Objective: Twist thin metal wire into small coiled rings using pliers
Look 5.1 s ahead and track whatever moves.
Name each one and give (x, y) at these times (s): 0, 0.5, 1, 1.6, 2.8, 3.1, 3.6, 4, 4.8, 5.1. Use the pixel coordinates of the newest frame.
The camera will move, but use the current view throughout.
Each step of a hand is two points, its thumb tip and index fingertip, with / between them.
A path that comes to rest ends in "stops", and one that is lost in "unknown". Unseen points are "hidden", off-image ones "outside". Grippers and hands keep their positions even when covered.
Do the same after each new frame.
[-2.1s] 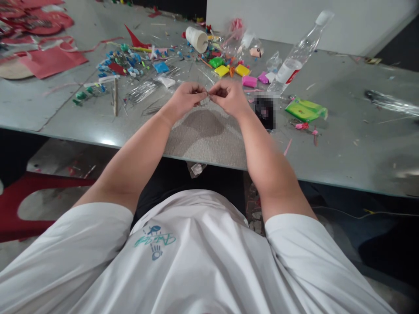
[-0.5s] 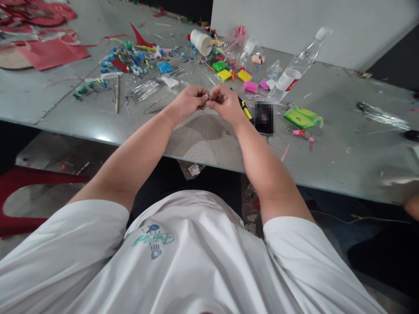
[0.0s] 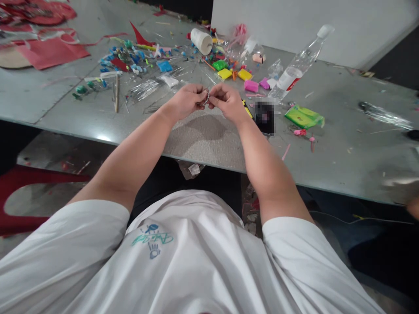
left hand: (210, 93)/(205, 99) (212, 98)/(205, 102) (208, 100)/(204, 106) (207, 97)/(207, 100) (207, 101)/(206, 103) (208, 100)/(207, 101) (205, 99)/(205, 101) (208, 101)/(206, 102) (212, 104)/(209, 104) (213, 100)/(212, 101)
right hand: (198, 97)/(212, 97) (201, 100)/(213, 101) (204, 102)/(213, 101) (204, 93)/(214, 99) (205, 96)/(210, 98) (206, 97)/(208, 99) (207, 98)/(206, 99) (210, 100)/(208, 101) (203, 102)/(216, 101) (204, 100)/(216, 98)

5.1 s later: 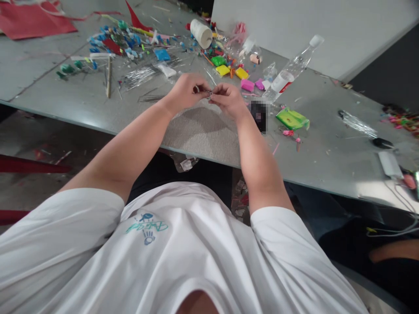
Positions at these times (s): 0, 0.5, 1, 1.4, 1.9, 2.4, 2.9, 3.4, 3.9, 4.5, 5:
left hand: (211, 95)/(209, 95) (214, 95)/(206, 95) (206, 100)/(203, 100) (204, 102)/(201, 101) (208, 96)/(203, 98) (210, 97)/(207, 98) (217, 102)/(207, 101) (208, 94)/(205, 95) (215, 97)/(210, 91) (207, 99)/(207, 98) (209, 97)/(205, 96)
right hand: (202, 94)/(213, 94) (201, 92)/(212, 94) (200, 94)/(209, 97) (199, 94)/(208, 98) (205, 93)/(210, 96) (207, 100)/(210, 100) (205, 99)/(212, 98) (204, 85)/(212, 95) (206, 88)/(215, 97) (203, 89)/(214, 95) (211, 78)/(215, 93)

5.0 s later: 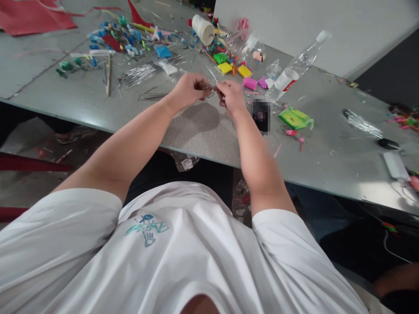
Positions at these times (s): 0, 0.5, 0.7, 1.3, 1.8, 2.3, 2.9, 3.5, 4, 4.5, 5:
small twisted metal wire piece: (214, 88) (214, 90) (211, 91) (211, 90) (209, 90) (211, 85) (210, 85) (196, 90) (197, 86) (198, 84) (198, 83)
yellow and black pliers: (244, 105) (244, 105) (244, 105) (244, 105) (244, 105) (244, 105) (244, 105) (234, 93) (227, 83) (218, 78) (218, 76)
left hand: (210, 95)/(207, 94) (215, 93)/(211, 82) (212, 89)/(207, 85) (214, 90)/(208, 85) (211, 90)/(206, 88) (208, 87)/(206, 86) (212, 91)/(205, 88) (201, 87)/(196, 86) (196, 80)/(197, 81) (199, 82)/(194, 78) (198, 80)/(192, 78)
right hand: (213, 75)/(217, 91) (209, 85)/(216, 95) (208, 87)/(213, 95) (205, 84)/(212, 96) (200, 85)/(214, 93) (207, 84)/(211, 88) (205, 81)/(210, 88) (229, 106)/(230, 102) (228, 96)/(229, 95) (211, 89)/(215, 88) (210, 91)/(216, 93)

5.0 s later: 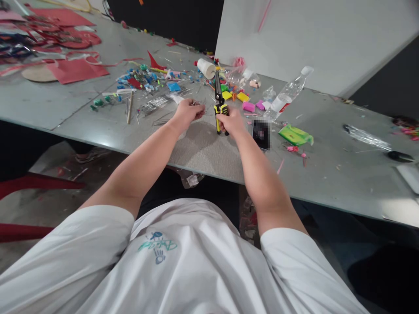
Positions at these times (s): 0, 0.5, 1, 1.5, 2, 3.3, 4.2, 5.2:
small twisted metal wire piece: (204, 109) (204, 107) (207, 107) (199, 96) (193, 94) (194, 93) (201, 108) (213, 116)
yellow and black pliers: (220, 105) (218, 102) (217, 108) (213, 103) (214, 105) (213, 105) (226, 112) (237, 120)
left hand: (203, 107)/(198, 106) (204, 105)/(196, 102) (208, 106)/(200, 105) (198, 94)/(196, 95) (193, 95)/(191, 93) (195, 94)/(192, 94) (198, 98)/(196, 97) (211, 114)/(211, 110)
right hand: (213, 115)/(219, 116) (212, 114)/(216, 120) (203, 119)/(203, 123) (217, 115)/(219, 112) (219, 118)/(221, 117) (222, 118)/(223, 106) (224, 121)/(234, 116) (212, 112)/(215, 117)

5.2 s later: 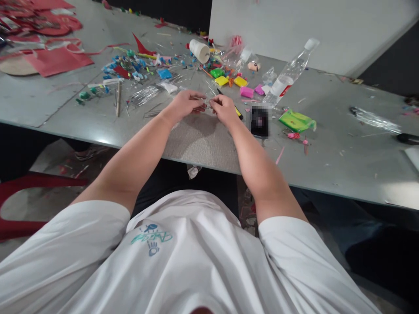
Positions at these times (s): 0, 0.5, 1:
left hand: (205, 102)/(205, 98) (203, 107)/(202, 102) (202, 109)/(201, 103)

